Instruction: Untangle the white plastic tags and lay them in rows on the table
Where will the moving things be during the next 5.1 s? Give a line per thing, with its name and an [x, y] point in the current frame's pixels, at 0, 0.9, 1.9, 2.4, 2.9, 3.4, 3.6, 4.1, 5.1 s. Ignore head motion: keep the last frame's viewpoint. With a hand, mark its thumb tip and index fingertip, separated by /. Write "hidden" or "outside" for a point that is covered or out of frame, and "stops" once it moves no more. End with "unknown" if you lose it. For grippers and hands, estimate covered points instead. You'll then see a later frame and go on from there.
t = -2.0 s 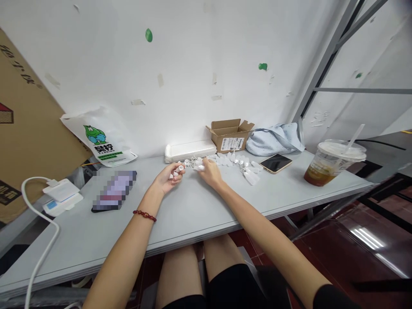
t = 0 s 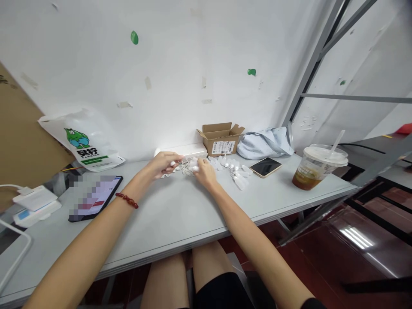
small white plastic cap: hidden hidden hidden hidden hidden [173, 187] [187, 197] hidden hidden
handful of small white plastic caps: [173, 165] hidden [175, 183] [176, 185] [175, 184] [156, 179] [157, 180] hidden hidden
left hand: [184, 157]/[180, 161] [187, 174]/[187, 171] [189, 176]/[184, 178] [189, 174]/[184, 180] [189, 174]/[185, 181] [166, 168]/[166, 174] [161, 169]/[165, 171] [204, 201]/[200, 203] [177, 168]/[174, 170]

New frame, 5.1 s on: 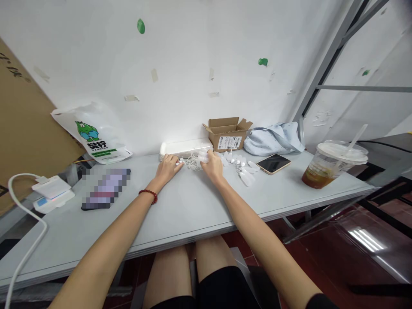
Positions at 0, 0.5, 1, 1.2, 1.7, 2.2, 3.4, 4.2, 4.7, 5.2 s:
bunch of translucent white plastic pieces: [203, 158] [205, 157] [204, 158] [204, 158] [194, 165] hidden [193, 165] [199, 163] [199, 163] [201, 159]
left hand: [182, 163]/[179, 165] [156, 156]/[159, 158] [169, 171]/[163, 167] [170, 171]/[167, 162] [188, 158]/[193, 164] [170, 154]/[178, 160] [175, 152]/[176, 160] [179, 154]/[175, 162] [198, 170]/[192, 174] [181, 159]/[174, 165]
right hand: [204, 162]/[205, 156] [205, 161]/[205, 157] [204, 162]/[204, 159] [203, 162]/[205, 159] [190, 170]/[191, 166] unknown

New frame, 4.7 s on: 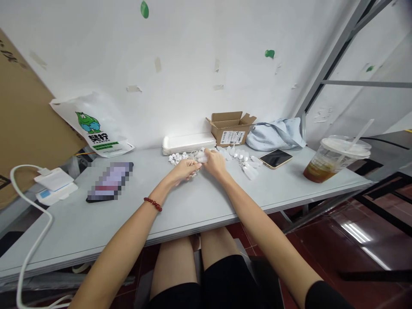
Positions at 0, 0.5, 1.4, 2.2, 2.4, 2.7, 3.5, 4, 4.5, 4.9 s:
bunch of translucent white plastic pieces: [202, 157] [205, 152] [223, 145] [220, 152] [218, 152] stops
bunch of white-tipped plastic pieces: [249, 168] [249, 168] [249, 168] [249, 168] [249, 168] [249, 168] [242, 171] [245, 173] [253, 157] [265, 148]
left hand: [202, 164]/[197, 168] [185, 152]/[179, 158] [197, 146]/[197, 144] [205, 166]/[207, 163] [206, 166]/[207, 165] [204, 166]/[207, 167] stops
right hand: [204, 159]/[204, 153] [212, 154]/[210, 149] [222, 151]/[224, 146] [210, 150]/[219, 145] [212, 148]/[218, 144] [217, 158]/[221, 151] [236, 177]/[246, 171] [248, 177]/[249, 172] [258, 163]/[257, 161] [265, 157]/[266, 152]

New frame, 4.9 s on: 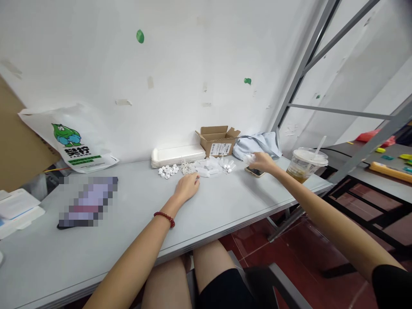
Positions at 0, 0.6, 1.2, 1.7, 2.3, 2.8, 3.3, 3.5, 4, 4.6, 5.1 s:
bunch of white-tipped plastic pieces: [250, 159] [236, 166] [233, 170] [228, 166] [183, 171] [182, 172] [184, 172] [185, 169] [185, 168] [184, 175] [184, 173]
left hand: [195, 180]/[199, 178] [196, 181]/[199, 179] [195, 181]/[199, 178] [196, 177]/[199, 179] [174, 167]/[176, 173] [176, 168]/[176, 176] [178, 170]/[180, 176] [178, 168]/[181, 172] [190, 168]/[189, 169] [186, 168]/[184, 169] [186, 165]/[182, 167]
right hand: [250, 167]/[251, 162] [240, 170]/[234, 166] [239, 175]/[232, 170] [225, 174]/[224, 165] [178, 181]/[180, 169] [176, 183]/[179, 168] [179, 180]/[182, 169] [180, 177]/[184, 167] [180, 181]/[184, 161] [178, 182]/[179, 168] [177, 184]/[179, 179]

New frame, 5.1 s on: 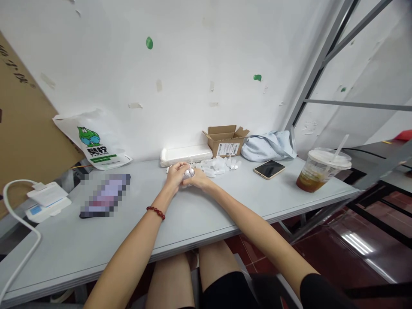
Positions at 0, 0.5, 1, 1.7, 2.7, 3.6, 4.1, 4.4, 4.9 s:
left hand: [191, 166]/[188, 167] [182, 163]/[180, 164] [190, 169]/[188, 170] [182, 164]/[181, 162] [188, 169]/[186, 170] [187, 168]/[185, 169] [183, 168]/[181, 171] [177, 162]/[176, 165] [189, 166]/[187, 167]
right hand: [183, 184]/[184, 178] [189, 185]/[192, 178] [188, 185]/[191, 176] [187, 184]/[191, 178] [187, 182]/[191, 174] [191, 179]/[194, 173] [187, 178]/[191, 174] [188, 177]/[192, 172] [190, 175]/[195, 169]

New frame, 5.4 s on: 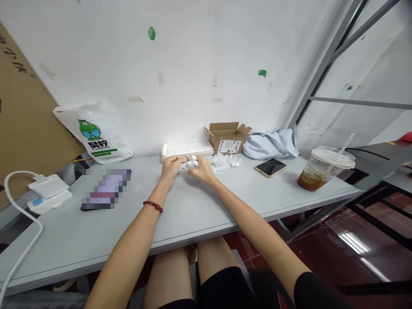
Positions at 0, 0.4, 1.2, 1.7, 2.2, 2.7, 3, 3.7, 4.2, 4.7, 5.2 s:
bunch of white-tipped plastic pieces: [192, 163] [197, 160] [197, 163] [187, 166] [194, 164] [195, 164] [196, 163] [195, 163] [195, 167] [193, 169] [192, 171]
left hand: [186, 159]/[187, 161] [181, 155]/[179, 156] [192, 163]/[189, 169] [187, 164]/[184, 169] [188, 161]/[184, 168] [188, 160]/[188, 166] [189, 160]/[191, 164] [186, 159]/[181, 165] [176, 157]/[176, 157] [191, 168]/[188, 168] [190, 171]/[186, 174]
right hand: [189, 170]/[194, 164] [192, 169]/[195, 164] [194, 170]/[194, 168] [190, 175]/[188, 166] [189, 170]/[190, 168] [190, 170]/[191, 168] [191, 168]/[191, 166] [190, 171]/[192, 169] [190, 172]/[191, 171] [191, 175]/[190, 172] [190, 178]/[190, 173]

